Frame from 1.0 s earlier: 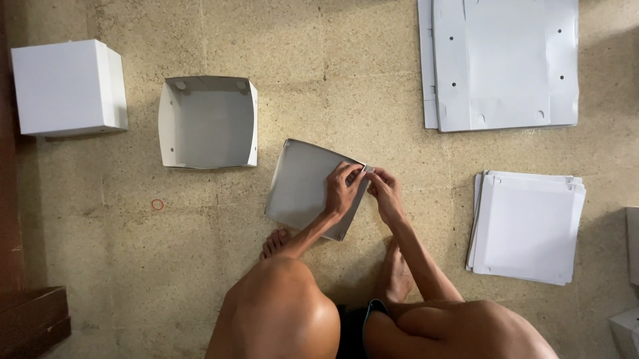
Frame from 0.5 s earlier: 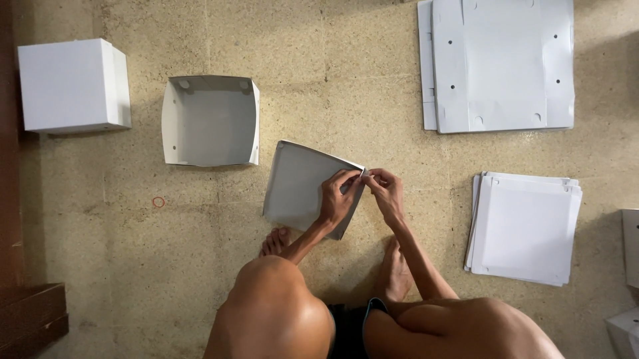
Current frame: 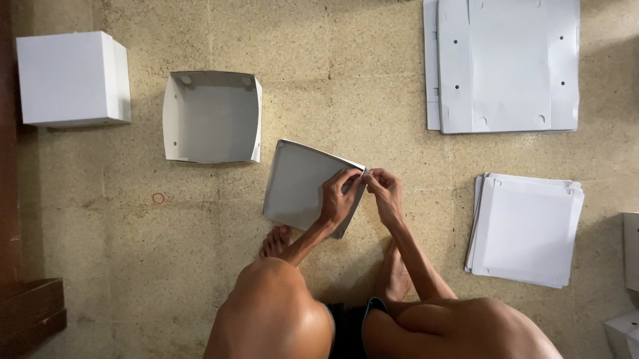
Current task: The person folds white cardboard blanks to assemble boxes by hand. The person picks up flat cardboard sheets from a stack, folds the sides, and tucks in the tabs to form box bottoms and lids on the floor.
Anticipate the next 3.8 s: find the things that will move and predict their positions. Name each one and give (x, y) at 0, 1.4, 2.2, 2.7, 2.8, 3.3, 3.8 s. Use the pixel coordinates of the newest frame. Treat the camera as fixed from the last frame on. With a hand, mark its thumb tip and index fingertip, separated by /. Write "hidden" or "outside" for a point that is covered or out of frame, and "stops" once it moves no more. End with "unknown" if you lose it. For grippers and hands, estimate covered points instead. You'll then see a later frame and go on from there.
shallow cardboard box lid: (310, 187) (307, 191) (314, 191) (319, 195) (324, 193) (383, 168) (432, 108)
deep open cardboard box bottom: (213, 118) (213, 118) (213, 118) (213, 118) (213, 118) (220, 117) (301, 143)
left hand: (360, 177)/(363, 174) (356, 182)/(361, 175) (365, 194)/(373, 181) (357, 196)/(344, 165) (316, 176)/(293, 150) (203, 158)/(175, 147) (285, 176)/(264, 160)
right hand: (363, 174)/(364, 176) (361, 182)/(361, 178) (367, 183)/(370, 180) (370, 192)/(373, 187) (369, 195)/(374, 191) (417, 210)/(416, 205) (447, 180)/(463, 174)

